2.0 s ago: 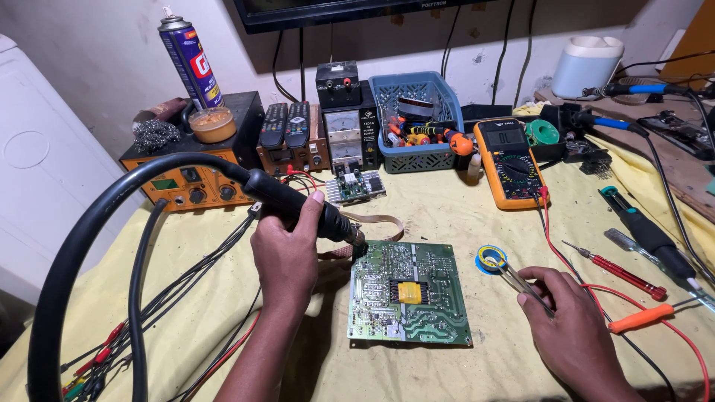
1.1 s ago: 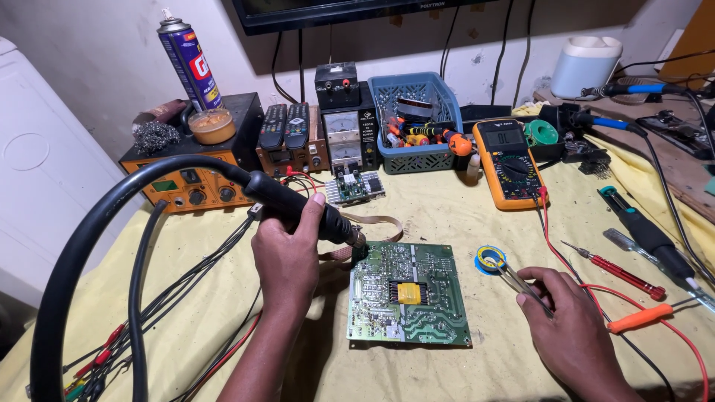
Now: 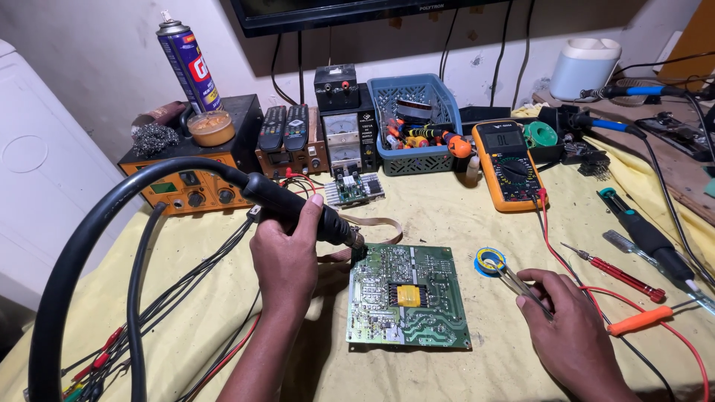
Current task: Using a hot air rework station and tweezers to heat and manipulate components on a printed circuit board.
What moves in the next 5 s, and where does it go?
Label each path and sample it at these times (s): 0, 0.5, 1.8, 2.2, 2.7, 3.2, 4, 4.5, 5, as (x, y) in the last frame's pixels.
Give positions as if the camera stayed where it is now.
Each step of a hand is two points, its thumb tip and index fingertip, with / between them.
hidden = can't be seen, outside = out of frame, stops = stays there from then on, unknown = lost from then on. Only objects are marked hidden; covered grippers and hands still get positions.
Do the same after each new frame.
metal tweezers: (522, 288) (522, 288) (419, 253) (398, 252) stops
left hand: (315, 196)/(311, 230) (310, 199)/(306, 233) (310, 198)/(306, 232) (310, 205)/(304, 219) stops
right hand: (525, 300)/(519, 280) (525, 300)/(518, 280) (425, 259)/(418, 250) (409, 255)/(399, 244) stops

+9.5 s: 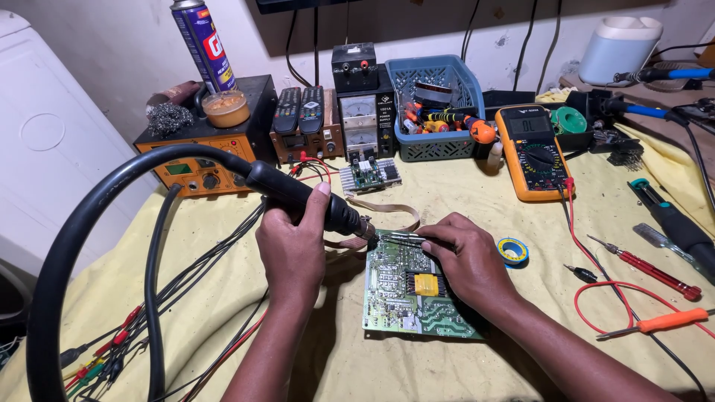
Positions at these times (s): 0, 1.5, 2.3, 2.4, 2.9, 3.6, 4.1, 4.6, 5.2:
black hot air gun handpiece: (307, 200) (316, 198) (315, 198) (313, 197) (313, 199) (313, 199) (309, 197) (305, 205) (304, 229)
metal tweezers: (417, 240) (421, 238) (481, 226) (498, 222) (499, 226) (491, 222) (490, 225) (513, 221) (555, 259)
left hand: (322, 190)/(316, 205) (331, 189)/(324, 203) (329, 187)/(324, 201) (329, 185)/(325, 205) (328, 182)/(324, 214) (329, 188)/(322, 201) (326, 185)/(320, 200) (320, 188)/(314, 225) (315, 211)/(307, 257)
right hand: (426, 244)/(415, 230) (433, 240)/(422, 227) (491, 232)/(480, 219) (507, 229)/(498, 216) (506, 228)/(498, 221) (498, 223)/(488, 213) (499, 226)/(490, 215) (521, 226)/(515, 217) (561, 275)/(556, 260)

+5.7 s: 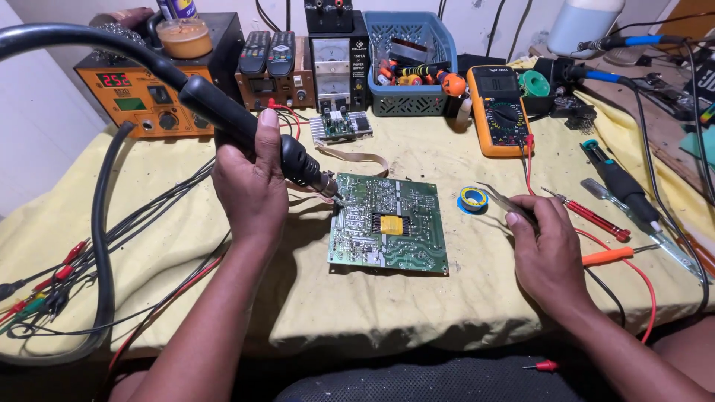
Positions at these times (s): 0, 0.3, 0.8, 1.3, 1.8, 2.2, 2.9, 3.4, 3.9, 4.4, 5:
black hot air gun handpiece: (257, 135) (263, 123) (262, 119) (266, 121) (273, 124) (269, 118) (295, 127) (294, 136) (290, 133) (283, 126) (286, 132)
left hand: (268, 115)/(264, 154) (274, 104)/(269, 142) (274, 98)/(275, 131) (278, 102)/(277, 136) (287, 109)/(290, 126) (282, 101)/(283, 126) (308, 100)/(293, 109) (308, 113)/(289, 116) (302, 111)/(287, 114) (306, 115)/(288, 113) (308, 123)/(289, 124)

